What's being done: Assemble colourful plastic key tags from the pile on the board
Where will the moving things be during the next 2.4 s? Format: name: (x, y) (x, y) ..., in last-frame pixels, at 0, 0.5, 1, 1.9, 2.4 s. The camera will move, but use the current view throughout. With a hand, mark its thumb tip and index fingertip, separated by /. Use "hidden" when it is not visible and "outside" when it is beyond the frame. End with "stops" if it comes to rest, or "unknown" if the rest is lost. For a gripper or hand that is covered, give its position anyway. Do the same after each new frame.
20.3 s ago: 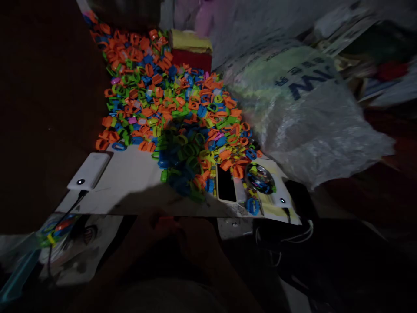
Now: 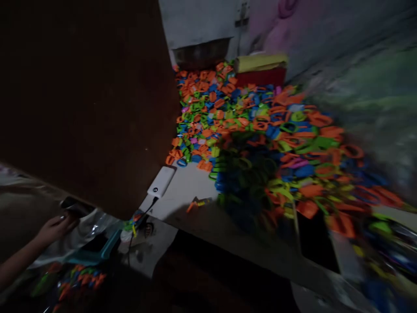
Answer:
orange plastic key tag shell: (192, 206) (192, 206) (194, 210) (191, 205) (184, 209)
right hand: (163, 253)/(162, 250) (208, 254)/(200, 252) (237, 240)/(228, 232) (233, 240)/(229, 238) (227, 236)/(221, 231)

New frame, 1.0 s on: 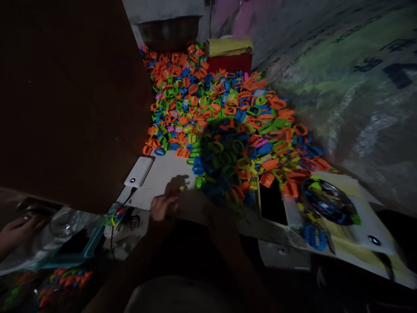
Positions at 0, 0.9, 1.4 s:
orange plastic key tag shell: (172, 195) (170, 191) (163, 196)
small yellow key piece with metal tip: (182, 188) (181, 187) (174, 187)
left hand: (158, 201)/(158, 193) (176, 198)/(174, 187) (168, 198)/(166, 191)
right hand: (210, 214)/(203, 209) (207, 214)/(204, 214) (202, 212)/(197, 209)

